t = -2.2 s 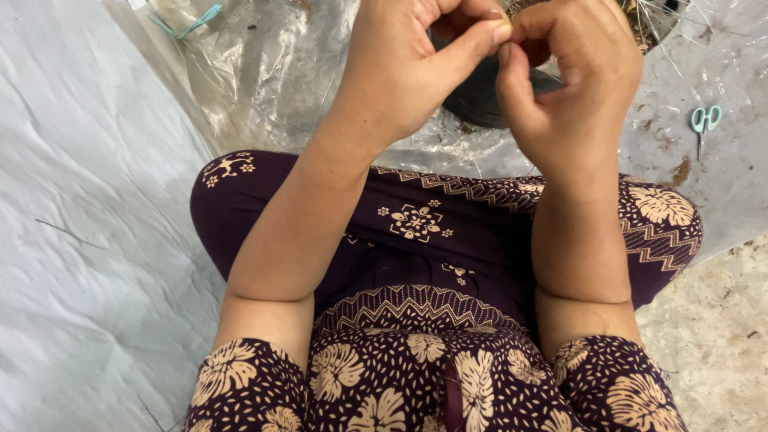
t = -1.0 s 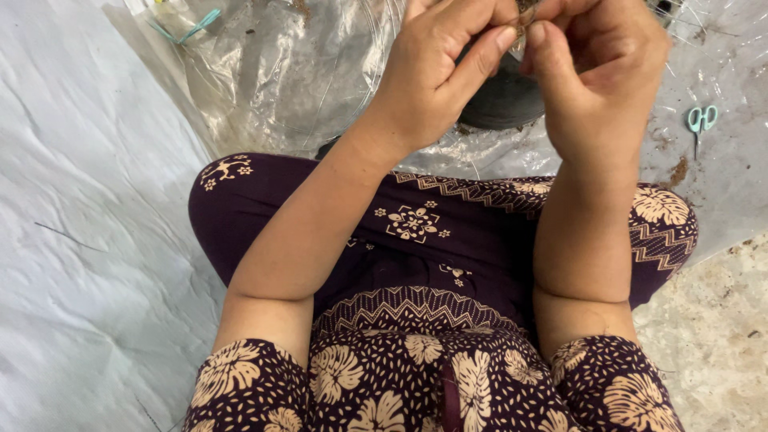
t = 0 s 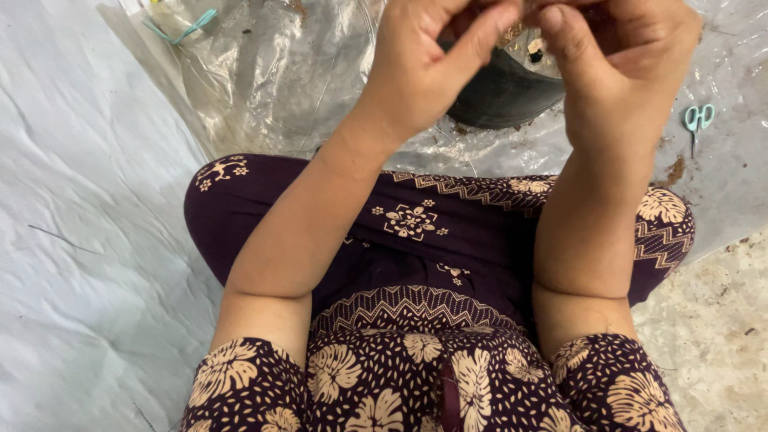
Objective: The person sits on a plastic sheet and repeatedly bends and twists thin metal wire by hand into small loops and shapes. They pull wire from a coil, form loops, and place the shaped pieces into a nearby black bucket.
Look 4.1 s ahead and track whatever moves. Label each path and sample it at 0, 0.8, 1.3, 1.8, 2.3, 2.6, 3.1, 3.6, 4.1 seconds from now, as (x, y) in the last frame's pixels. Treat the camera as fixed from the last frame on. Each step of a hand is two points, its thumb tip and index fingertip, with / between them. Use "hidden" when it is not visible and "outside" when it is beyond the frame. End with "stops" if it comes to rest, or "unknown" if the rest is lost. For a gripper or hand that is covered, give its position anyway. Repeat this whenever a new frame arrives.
thin metal wire piece: (526, 12) (507, 10) (495, 9) (496, 23) (492, 10) (497, 9) (515, 15) (506, 2) (510, 2)
left hand: (510, 20)/(511, 22) outside/(455, 5) (486, 8)/(494, 7) (481, 21)/(484, 25) (478, 5)/outside (483, 8)/(490, 0) (493, 7)/(495, 2) outside (503, 11)/outside
right hand: (546, 6)/(548, 8) outside/(492, 5) (511, 0)/(519, 11) (526, 34)/(527, 37) (525, 22)/(524, 28) (516, 19)/(530, 26) (542, 11)/outside outside (517, 2)/(532, 23)

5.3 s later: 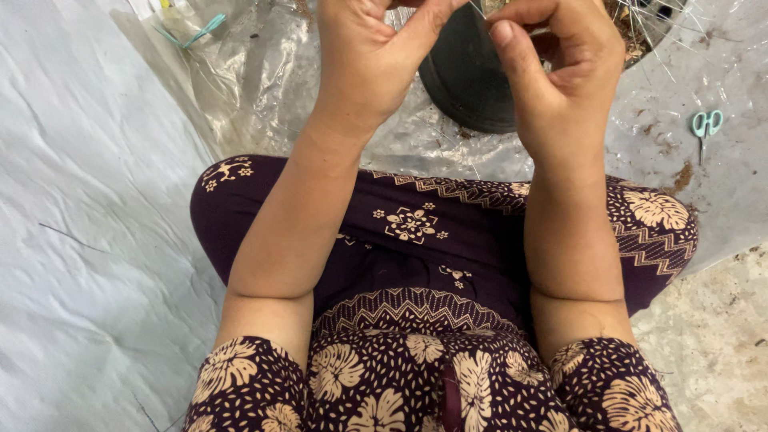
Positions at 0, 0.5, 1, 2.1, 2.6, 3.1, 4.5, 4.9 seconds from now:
thin metal wire piece: (479, 12) (465, 37) (458, 25) (494, 13) (490, 19) (497, 33) (494, 17) (493, 25)
left hand: outside outside (462, 13)/(451, 17) (491, 19)/(480, 23) (482, 10)/(474, 3) (483, 18)/(487, 10) (484, 8)/outside (479, 17)/(484, 15)
right hand: (502, 26)/(506, 29) (473, 40)/(478, 34) (451, 41)/(461, 35) (480, 23)/(496, 38) (494, 25)/(479, 24) (500, 34)/(489, 25) (492, 27)/(505, 28) (498, 30)/(512, 33)

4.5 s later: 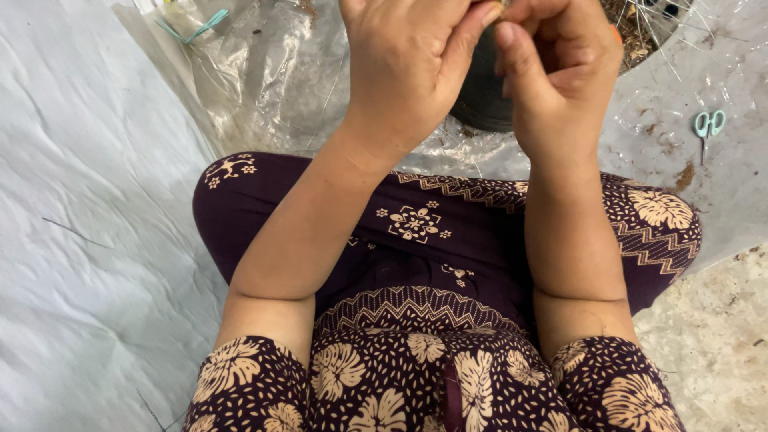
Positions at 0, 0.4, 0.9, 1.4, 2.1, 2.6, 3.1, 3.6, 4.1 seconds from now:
thin metal wire piece: (502, 14) (501, 22) (503, 18) (503, 37) (516, 57) (496, 41) (488, 44) (491, 44) (477, 53)
left hand: (492, 6)/outside (487, 15)/(492, 12) (496, 22)/(496, 22) (487, 40)/(488, 37) (498, 61)/(497, 62) (487, 37)/(483, 40) (494, 21)/(489, 20) (495, 23)/(490, 23) (478, 14)/(473, 28)
right hand: (500, 25)/(512, 26) (505, 27)/(519, 31) (511, 27)/(514, 27) (519, 34)/(527, 26) (551, 5)/(547, 26) (506, 39)/(515, 36) (497, 52)/(505, 50) (499, 50)/(502, 41) (469, 63)/(482, 64)

